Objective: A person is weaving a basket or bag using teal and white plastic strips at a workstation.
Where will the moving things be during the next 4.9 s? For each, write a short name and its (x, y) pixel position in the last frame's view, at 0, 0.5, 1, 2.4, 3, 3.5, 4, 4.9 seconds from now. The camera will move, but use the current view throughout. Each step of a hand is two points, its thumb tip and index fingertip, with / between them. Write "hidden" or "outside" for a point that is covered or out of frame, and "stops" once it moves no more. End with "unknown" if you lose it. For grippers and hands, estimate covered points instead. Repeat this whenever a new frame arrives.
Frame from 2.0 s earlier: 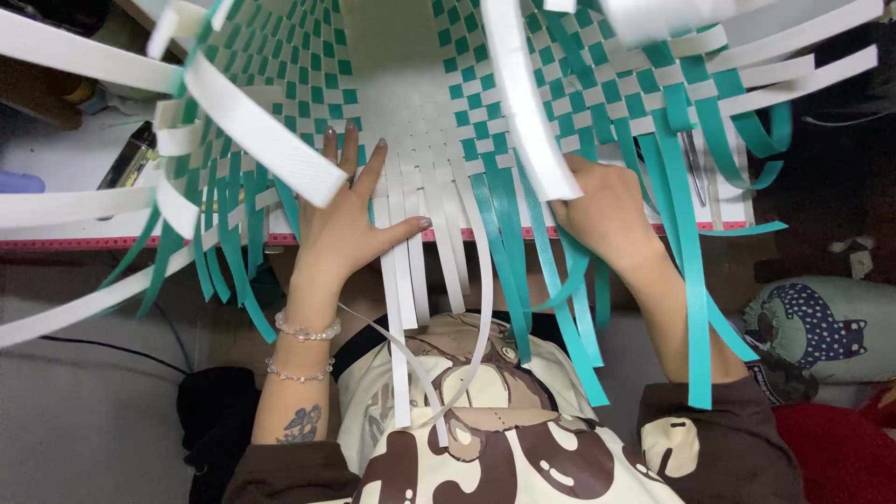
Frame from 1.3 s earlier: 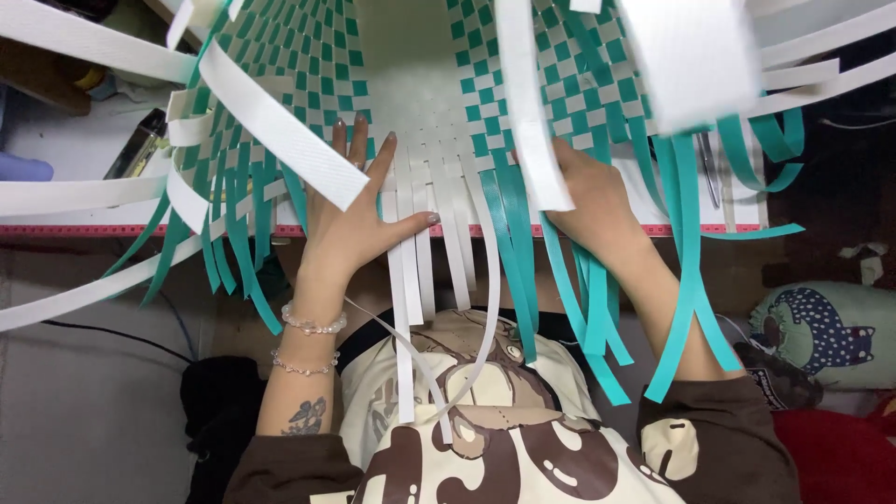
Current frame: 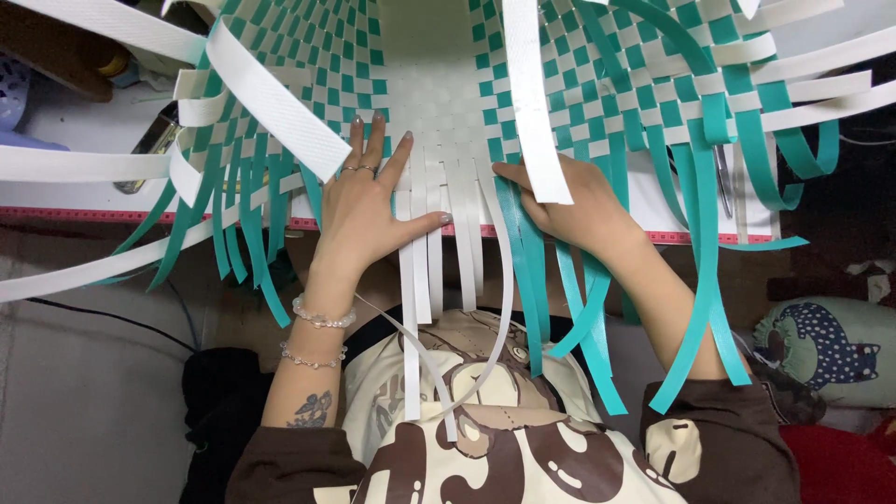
teal and white woven basket: (437, 95) (435, 96) (436, 95) (433, 99) (435, 104) (435, 99) (436, 102) (428, 114)
long white plastic strip: (407, 336) (407, 336) (407, 336) (407, 336) (390, 351) (368, 337) (361, 338) (291, 263)
left hand: (450, 221)/(408, 139) (450, 220)/(408, 139) (449, 220)/(409, 140) (442, 221)/(404, 145) (378, 194)/(398, 167) (379, 249)/(373, 240) (401, 244)/(376, 245) (383, 216)/(370, 191)
right hand: (527, 184)/(499, 167) (513, 183)/(484, 169) (504, 186)/(473, 171) (444, 182)/(449, 183) (438, 193)/(420, 177) (432, 191)/(420, 194) (431, 186)/(423, 191) (413, 202)/(389, 193)

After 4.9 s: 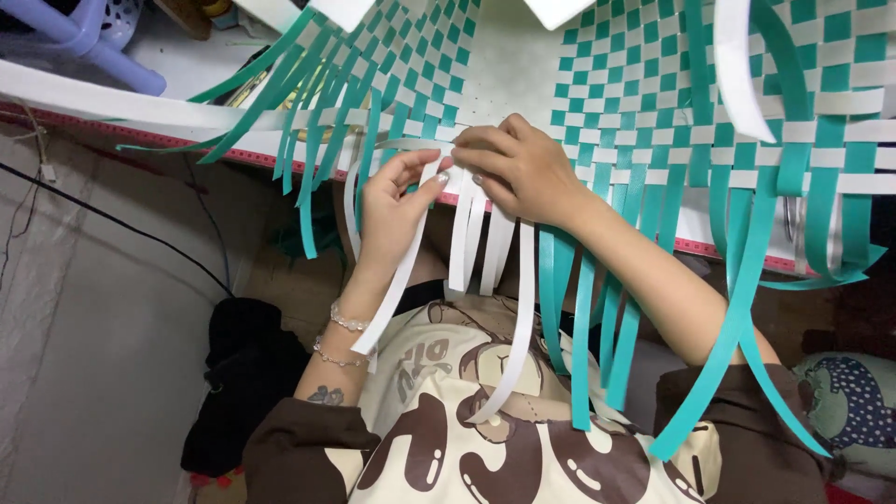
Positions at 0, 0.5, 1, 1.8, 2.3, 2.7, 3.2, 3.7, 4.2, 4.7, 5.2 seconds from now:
long white plastic strip: (350, 210) (348, 157) (340, 186) (327, 289) (260, 197) (249, 58) (234, 120) (219, 133) (220, 98) (213, 102) (224, 112)
left hand: (447, 179)/(438, 151) (441, 185)/(434, 161) (444, 181)/(444, 161) (426, 193)/(424, 193) (420, 148)/(421, 155) (429, 140)/(431, 149) (435, 174)/(418, 131) (420, 168)/(415, 153) (425, 161)/(425, 167) (410, 167)/(422, 156) (426, 182)/(444, 150)
right hand: (477, 170)/(455, 157) (486, 169)/(458, 168) (456, 183)/(458, 182) (490, 132)/(490, 70) (469, 184)/(465, 207) (448, 154)/(441, 148) (444, 161)/(444, 141) (446, 138)/(435, 122) (441, 152)/(426, 125) (442, 150)/(425, 131) (454, 145)/(425, 106)

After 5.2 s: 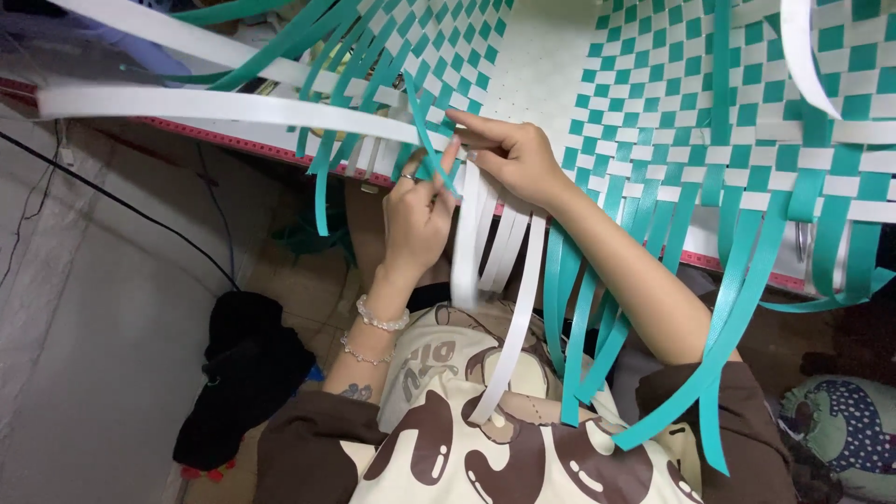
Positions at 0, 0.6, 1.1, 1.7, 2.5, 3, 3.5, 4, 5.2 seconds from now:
long white plastic strip: (252, 108) (246, 165) (227, 99) (237, 111) (337, 36) (302, 46) (273, 79) (241, 102) (220, 88)
left hand: (445, 186)/(464, 156) (427, 198)/(432, 154) (420, 189)/(415, 153) (428, 155)/(391, 144) (434, 132)/(429, 136) (423, 157)/(430, 140) (419, 136)/(423, 133) (413, 128)/(413, 122) (429, 156)/(420, 155)
right hand: (473, 151)/(447, 112) (462, 145)/(442, 138) (453, 166)/(434, 145) (447, 153)/(444, 139) (449, 140)/(438, 119) (440, 136)/(436, 129) (441, 133)/(449, 134) (454, 134)/(452, 142) (431, 150)/(445, 128)

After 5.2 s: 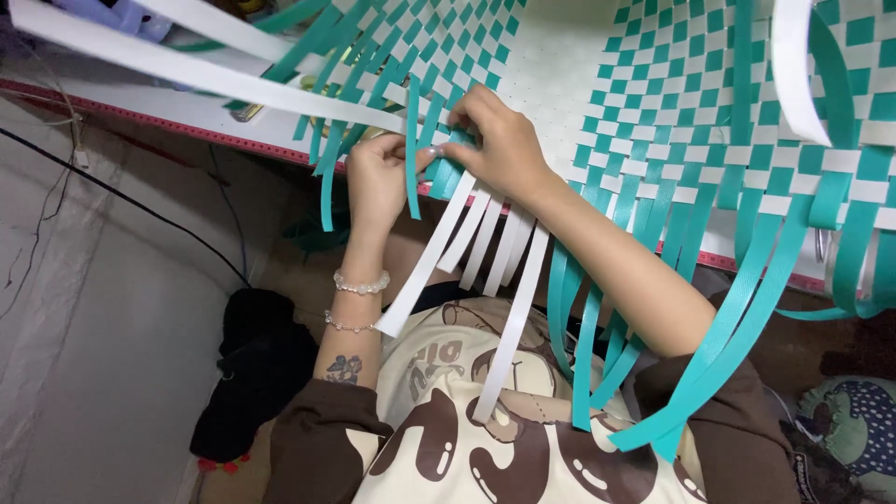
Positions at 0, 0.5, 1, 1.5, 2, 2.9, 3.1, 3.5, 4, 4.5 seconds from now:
long white plastic strip: (231, 84) (275, 48) (215, 88) (228, 73) (234, 95) (243, 106) (237, 108) (230, 108) (227, 117) (217, 115)
left hand: (437, 152)/(428, 151) (432, 156)/(433, 168) (439, 156)/(418, 168) (438, 145)/(425, 124) (438, 128)/(430, 160) (457, 148)/(440, 149) stops
right hand: (439, 147)/(454, 124) (453, 117)/(458, 115) (442, 124)/(460, 110) (461, 115)/(457, 98) (497, 89)/(491, 62) (483, 242)/(464, 209) stops

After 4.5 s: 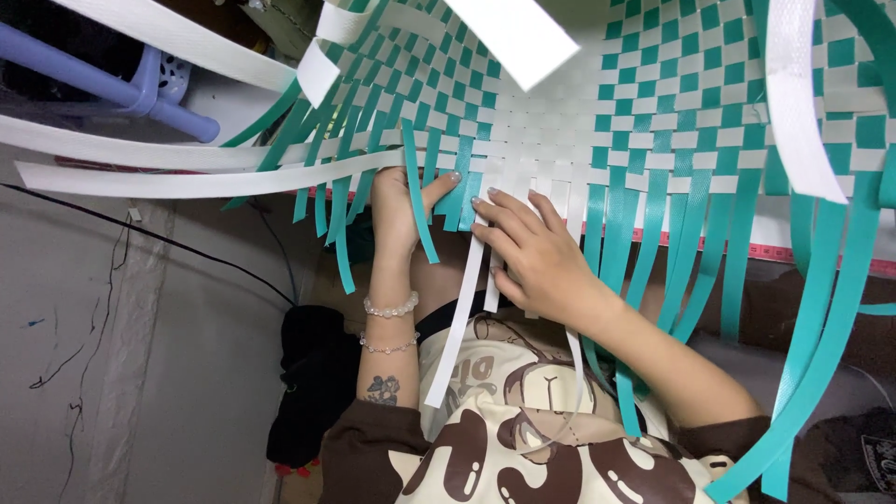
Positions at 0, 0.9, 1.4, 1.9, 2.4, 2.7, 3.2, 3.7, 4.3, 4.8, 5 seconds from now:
long white plastic strip: (224, 185) (220, 177) (218, 172) (226, 192) (221, 219) (226, 227) (225, 228) (223, 196) stops
left hand: (455, 171)/(446, 177) (457, 167)/(444, 181) (460, 160)/(445, 164) (454, 173)/(441, 176) (445, 171)/(428, 146) (451, 169)/(434, 158) (470, 180)/(452, 168) (466, 167)/(448, 166) stops
right hand: (495, 266)/(473, 231) (482, 197)/(492, 148) (482, 199)/(484, 165) (482, 200)/(478, 163) (482, 201)/(470, 149) (481, 201)/(473, 151) (481, 202)/(484, 149) (479, 203)/(491, 145) (479, 201)/(499, 146) stops

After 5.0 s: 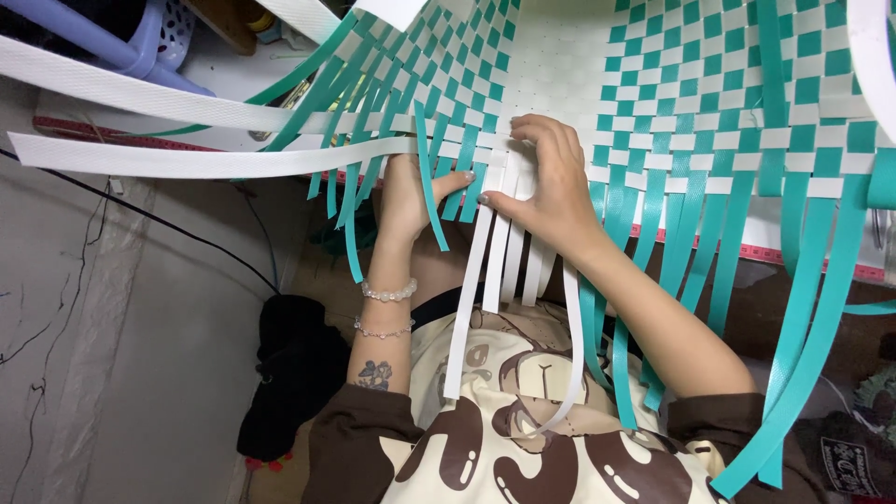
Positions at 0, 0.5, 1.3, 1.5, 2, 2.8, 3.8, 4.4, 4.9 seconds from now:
long white plastic strip: (224, 164) (223, 165) (226, 164) (226, 164) (224, 163) (220, 122) (218, 103) (220, 110) (221, 113)
left hand: (472, 155)/(458, 147) (473, 148)/(456, 147) (470, 151)/(456, 146) (474, 152)/(458, 147) (478, 148)/(461, 144) (508, 152)/(457, 130) (490, 164)/(459, 156) (497, 159)/(459, 144) (499, 158)/(463, 152)
right hand: (482, 190)/(510, 134) (506, 222)/(521, 133) (508, 223)/(531, 131) (505, 224)/(526, 141) (509, 223)/(525, 138) (500, 229)/(489, 199) (518, 188)/(511, 165) (520, 191)/(498, 162) (521, 189)/(488, 159)

